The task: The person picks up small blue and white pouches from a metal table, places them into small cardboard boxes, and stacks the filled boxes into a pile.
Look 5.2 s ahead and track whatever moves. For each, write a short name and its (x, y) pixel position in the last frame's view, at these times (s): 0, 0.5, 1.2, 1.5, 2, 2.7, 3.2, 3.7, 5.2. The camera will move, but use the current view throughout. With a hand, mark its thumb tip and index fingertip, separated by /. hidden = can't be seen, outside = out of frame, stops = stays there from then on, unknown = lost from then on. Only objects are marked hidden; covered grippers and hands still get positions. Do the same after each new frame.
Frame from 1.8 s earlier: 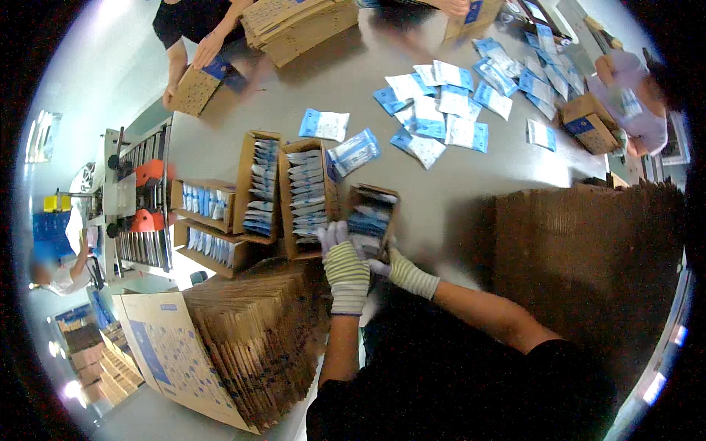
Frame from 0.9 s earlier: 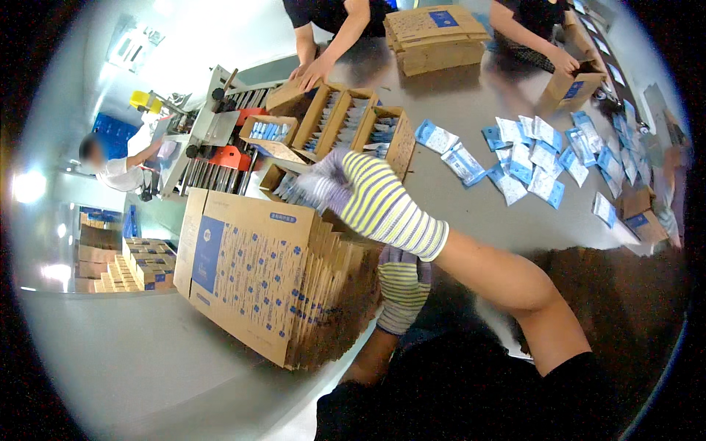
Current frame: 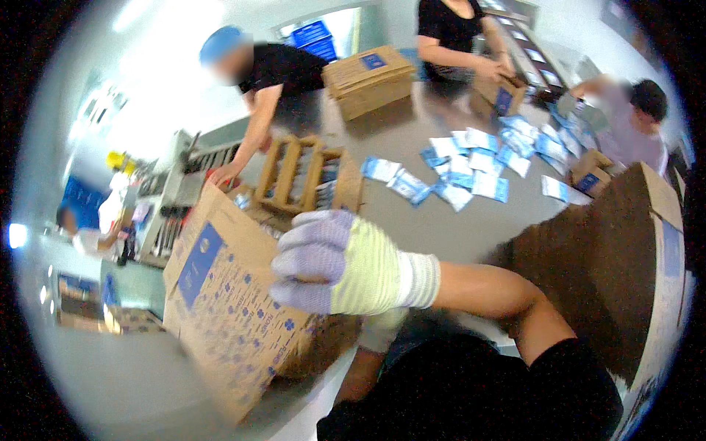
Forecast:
folding cardboard carton with blue label: (237, 298) (448, 218) (424, 256) (419, 257) (410, 258) (416, 263) (411, 238) (400, 256) (396, 248)
bunch of blue and white pouches: (463, 179) (463, 179) (463, 179) (463, 179) (463, 179) (463, 179) (463, 179) (455, 178) (448, 224)
left hand: (410, 290)/(400, 271) (417, 244)/(403, 235) (393, 278)/(381, 264) (408, 271)/(394, 266) (434, 270)/(418, 255) (377, 299)/(381, 282) (415, 298)/(414, 268) (414, 298)/(414, 287) (420, 294)/(414, 271)
right hand: (308, 294)/(284, 286) (500, 194)/(504, 178) (465, 235)/(470, 225) (448, 262)/(459, 255) (448, 245)/(456, 231) (413, 286)/(407, 283) (427, 255)/(426, 248) (448, 160)/(455, 146) (455, 209)/(457, 199)

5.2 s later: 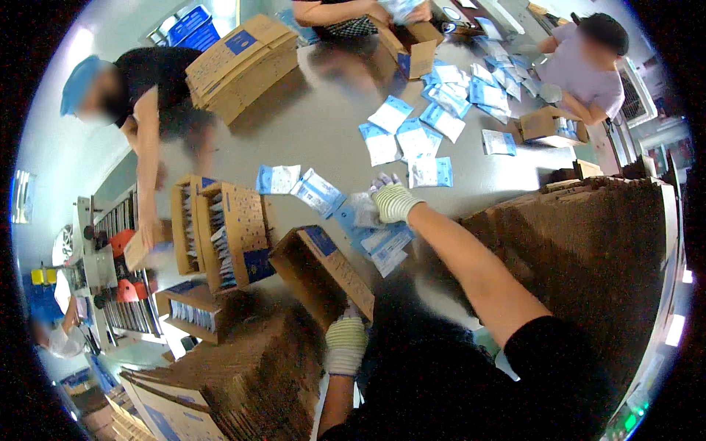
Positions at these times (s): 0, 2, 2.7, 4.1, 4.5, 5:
folding cardboard carton with blue label: (322, 278) (320, 257) (325, 273) (349, 322) stops
bunch of blue and white pouches: (373, 224) (329, 311) (357, 322) (383, 354) stops
bunch of blue and white pouches: hidden (361, 244) (361, 244) (368, 218) (393, 177) (391, 192)
left hand: (366, 325)/(350, 303) (374, 316)/(365, 311) (345, 283)/(340, 277) (371, 324)/(364, 315) stops
right hand: (376, 207)/(376, 193) (346, 324)/(326, 305) (373, 321)/(346, 301) (379, 213)/(381, 202) (395, 176)/(403, 160) (402, 188)/(387, 175)

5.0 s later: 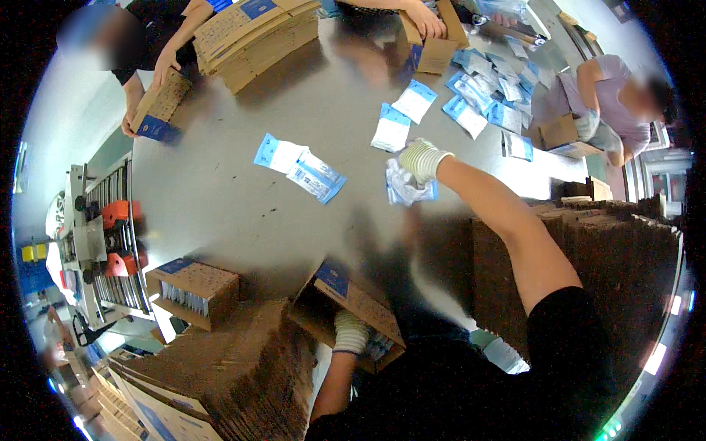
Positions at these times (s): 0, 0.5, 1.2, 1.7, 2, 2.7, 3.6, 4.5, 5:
folding cardboard carton with blue label: (346, 312) (349, 314) (351, 309) (364, 297) (368, 296) (381, 330) (369, 315) (357, 296) (362, 293)
bunch of blue and white pouches: (378, 346) (385, 345) (382, 347) (386, 349) (388, 351) (398, 358) (380, 336) (374, 354) (386, 337)
bunch of blue and white pouches: (407, 182) (314, 171) (373, 191) (381, 239) (383, 247) (381, 317) hidden hidden hidden
open cardboard box filled with pouches: (568, 136) (568, 136) (568, 136) (568, 136) (568, 136) (568, 136) (310, 227) (240, 258) (240, 258)
bunch of blue and white pouches: hidden hidden hidden hidden hidden hidden (475, 119) (447, 137) (367, 178)
left hand: (366, 313)/(361, 303) (366, 305)/(367, 295) (374, 302)/(379, 294) (396, 318)/(386, 305) (395, 310)/(389, 300) (386, 298)/(384, 286) (382, 302)/(378, 292) (375, 303)/(365, 298) (385, 285)/(373, 272)
right hand: (419, 180)/(405, 163) (326, 185)/(333, 159) (389, 210)/(398, 191) (392, 251)/(394, 222) (390, 271)/(385, 229) (385, 296)/(375, 272) (251, 264)/(253, 257) (439, 115)/(454, 96) (285, 188)/(279, 158)

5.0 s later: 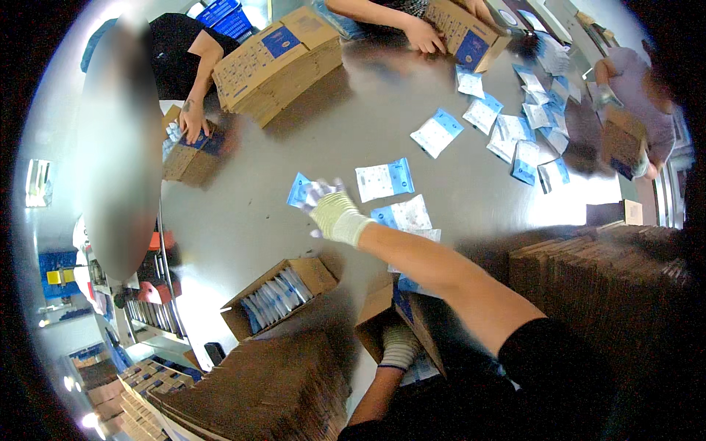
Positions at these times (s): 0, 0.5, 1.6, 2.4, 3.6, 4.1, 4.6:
bunch of blue and white pouches: (404, 218) (409, 242) (421, 195) (458, 215) (423, 287) (452, 302) (434, 281)
left hand: (420, 321)/(409, 307) (419, 330)/(412, 321) (414, 331)/(407, 321) (417, 331)/(409, 321) stops
right hand: (321, 231)/(313, 199) (401, 207)/(391, 190) (417, 204)/(428, 190) (469, 222)/(468, 202) (438, 301)/(440, 279) (467, 313)/(463, 292) (448, 282)/(447, 264)

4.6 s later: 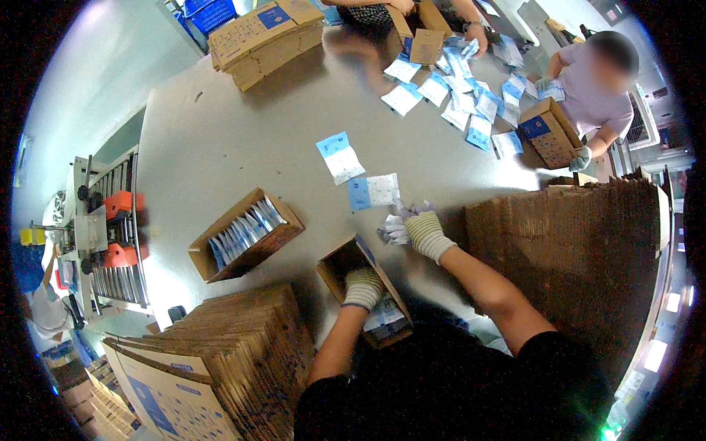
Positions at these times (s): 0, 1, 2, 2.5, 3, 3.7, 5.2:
bunch of blue and white pouches: (395, 229) (400, 205) (395, 227) (352, 277) (368, 276) (361, 263) (358, 262)
left hand: (383, 274)/(376, 271) (381, 272)/(375, 266) (385, 286)/(378, 279) (392, 283)/(388, 268) (403, 288)/(397, 272) (391, 293)/(385, 277) (392, 299)/(385, 278)
right hand: (408, 231)/(406, 213) (401, 200)/(403, 195) (396, 234)/(406, 221) (368, 277)/(355, 259) (384, 277)/(377, 247) (377, 283)/(370, 267) (368, 276)/(366, 266)

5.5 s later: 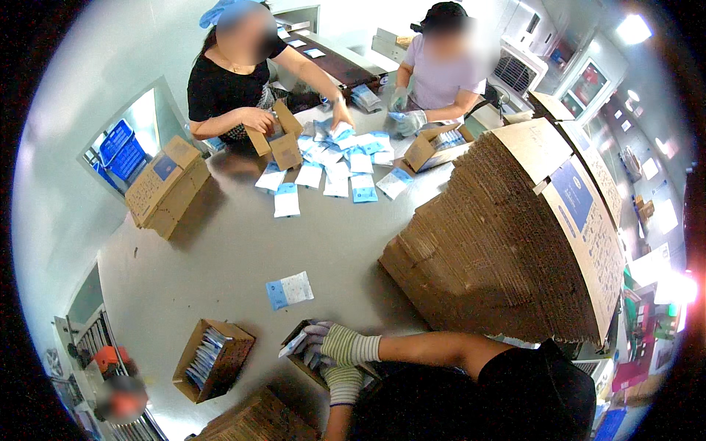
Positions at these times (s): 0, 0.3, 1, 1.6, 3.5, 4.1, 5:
left hand: (358, 362)/(343, 348) (363, 365)/(342, 347) (360, 362)/(343, 346) (360, 359)/(343, 347) (360, 361)/(344, 349) (358, 363)/(344, 351) (355, 389)/(346, 379)
right hand: (322, 358)/(316, 349) (323, 360)/(317, 350) (324, 358)/(316, 350) (323, 358)/(316, 349) (322, 355)/(315, 347) (327, 357)/(318, 347) (348, 353)/(346, 335)

